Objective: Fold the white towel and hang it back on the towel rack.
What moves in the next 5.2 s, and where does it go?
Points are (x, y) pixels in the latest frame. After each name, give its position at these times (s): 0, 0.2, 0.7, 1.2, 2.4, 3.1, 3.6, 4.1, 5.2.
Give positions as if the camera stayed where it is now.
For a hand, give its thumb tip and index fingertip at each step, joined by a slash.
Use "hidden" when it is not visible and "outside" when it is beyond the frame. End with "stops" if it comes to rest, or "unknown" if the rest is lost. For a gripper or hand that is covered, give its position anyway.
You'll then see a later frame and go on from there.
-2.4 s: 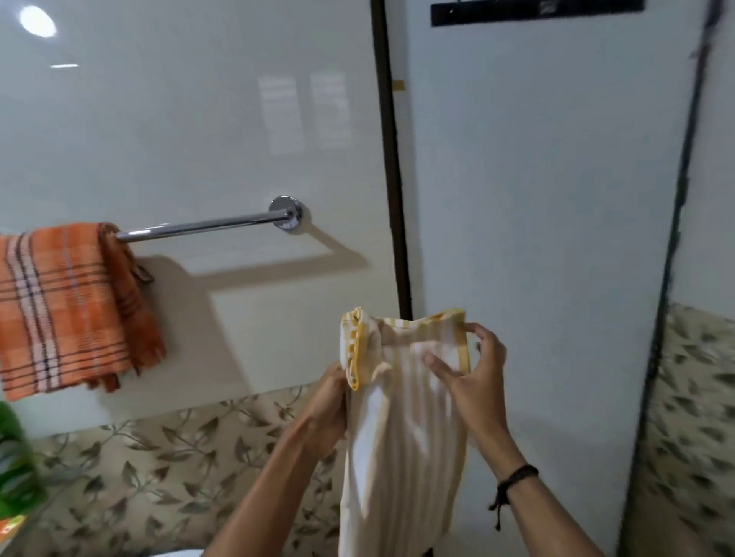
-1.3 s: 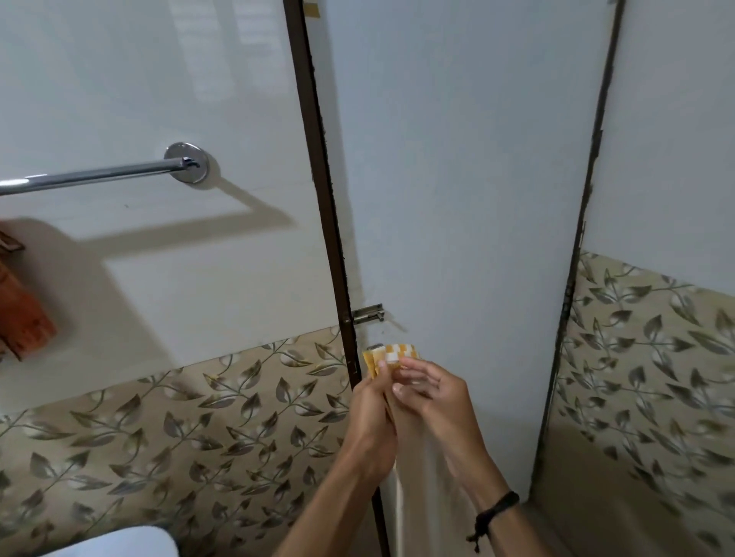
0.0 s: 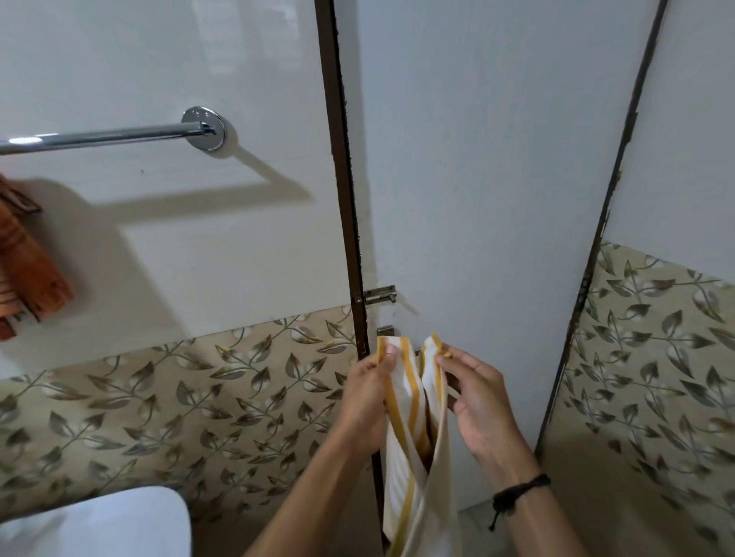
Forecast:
white towel with yellow stripes: (418, 459) (409, 462) (410, 465) (415, 470) (394, 463) (404, 442) (414, 470) (423, 501) (404, 454)
left hand: (395, 349)/(414, 359) (410, 361)/(429, 365) (404, 371)/(419, 374) (398, 366)/(417, 367) (404, 372)/(415, 375) (334, 365)/(342, 366) (363, 394)/(364, 388) (404, 409)/(411, 405) (335, 378)/(346, 369)
right hand: (438, 360)/(433, 348) (434, 371)/(429, 356) (408, 373)/(405, 363) (403, 367)/(408, 342) (390, 374)/(391, 353) (495, 361)/(485, 346) (466, 375)/(453, 366) (405, 405)/(407, 398) (467, 411)/(472, 412)

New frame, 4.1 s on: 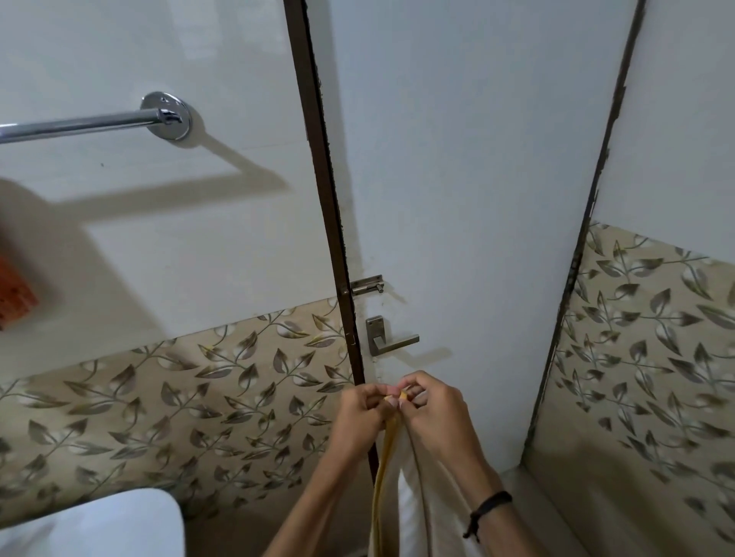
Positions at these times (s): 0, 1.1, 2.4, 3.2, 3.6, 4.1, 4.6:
white towel with yellow stripes: (413, 494) (394, 447) (426, 448) (410, 453) (404, 450) (421, 457) (407, 422)
left hand: (392, 401)/(399, 397) (321, 373)/(332, 364) (305, 365)/(321, 362) (408, 416)/(402, 396) (384, 408)/(375, 374) (389, 388)/(391, 361) (397, 343)/(371, 337)
right hand: (392, 398)/(394, 391) (457, 400)/(462, 401) (461, 370)/(515, 386) (412, 381)/(417, 408) (418, 399)/(420, 410) (455, 382)/(441, 370) (453, 358)/(462, 350)

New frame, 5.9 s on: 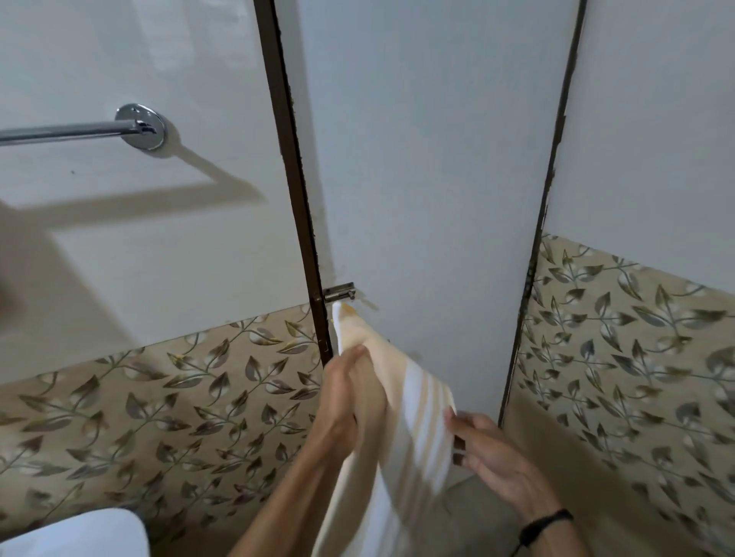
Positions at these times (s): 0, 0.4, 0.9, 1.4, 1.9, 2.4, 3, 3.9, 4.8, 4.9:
white towel with yellow stripes: (393, 436) (411, 446) (386, 459) (368, 454) (389, 465) (363, 467) (358, 428) (339, 384) (137, 269) (108, 236)
left hand: (369, 351)/(385, 358) (359, 378)/(363, 371) (375, 372)/(382, 374) (351, 395)/(351, 375) (328, 425)/(299, 360) (326, 382)/(317, 375) (315, 358)/(303, 346) (288, 312)/(279, 300) outside outside
right hand: (432, 408)/(426, 431) (438, 357)/(448, 384) (445, 363)/(440, 395) (408, 382)/(416, 409) (398, 385)/(400, 375) (406, 369)/(410, 355) (391, 343)/(400, 320) (380, 290)/(362, 284) (126, 74)/(88, 59) (87, 26)/(34, 8)

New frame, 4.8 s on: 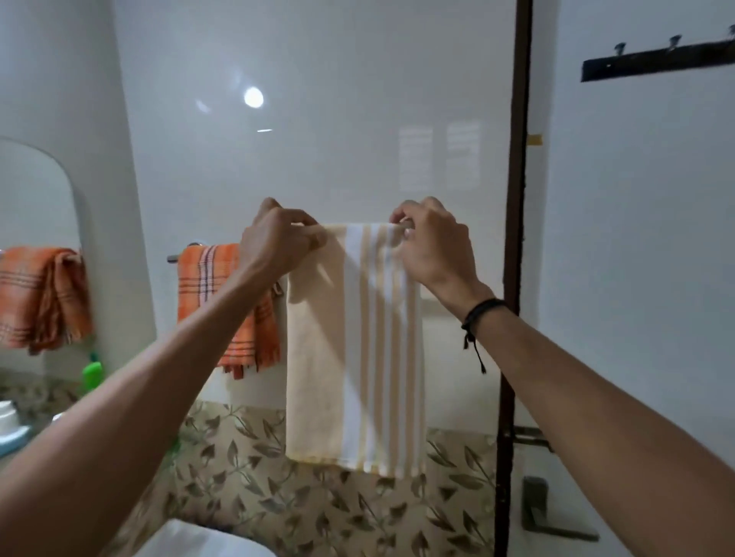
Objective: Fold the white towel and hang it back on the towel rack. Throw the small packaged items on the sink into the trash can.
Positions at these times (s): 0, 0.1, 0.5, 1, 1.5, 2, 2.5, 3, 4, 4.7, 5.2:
white towel with yellow stripes: (355, 348) (346, 318) (364, 291) (370, 317) (375, 326) (366, 321) (331, 305) (338, 296) stops
white and yellow sachet: hidden hidden hidden hidden hidden hidden hidden outside outside (44, 524) (46, 525)
orange and white sachet: hidden hidden hidden hidden hidden hidden hidden (100, 485) (100, 485) (125, 466) (116, 452)
left hand: (323, 233)/(319, 224) (306, 199)/(303, 190) (301, 184)/(305, 186) (312, 222)/(307, 217) (329, 230)/(325, 253) (321, 233)/(315, 256) (289, 310)/(293, 271) (212, 425)/(225, 388) outside outside/(59, 544) outside/(44, 521)
right hand: (414, 233)/(395, 225) (402, 207)/(378, 199) (377, 195)/(370, 199) (347, 229)/(357, 226) (340, 227)/(361, 254) (337, 239)/(356, 253) (348, 305)/(343, 289) (304, 382)/(303, 380) (127, 530)/(131, 502) (122, 496)/(129, 494) (126, 467)/(127, 450)

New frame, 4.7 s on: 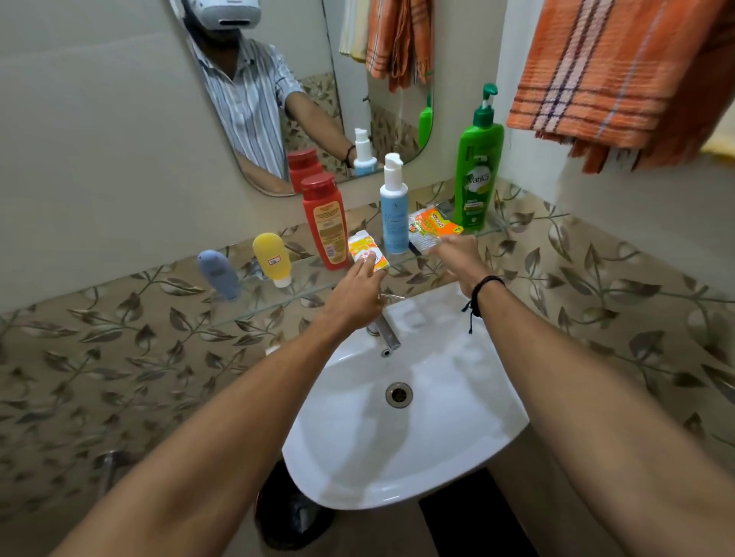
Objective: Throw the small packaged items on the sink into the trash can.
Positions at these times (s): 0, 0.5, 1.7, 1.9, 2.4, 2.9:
white and yellow sachet: (366, 248) (360, 253) (142, 478) (167, 476) (209, 481) (233, 484)
orange and white sachet: (432, 227) (425, 212) (215, 453) (209, 458) (238, 466) (251, 479)
left hand: (384, 298)/(383, 263) (371, 288)/(372, 244) (175, 468)/(187, 455) (193, 476)/(200, 473) (231, 496)/(235, 498) (250, 501)/(258, 487)
right hand: (426, 251)/(432, 252) (432, 230)/(436, 213) (252, 429)/(243, 428) (242, 441)/(235, 445) (255, 478)/(265, 465) (270, 485)/(273, 483)

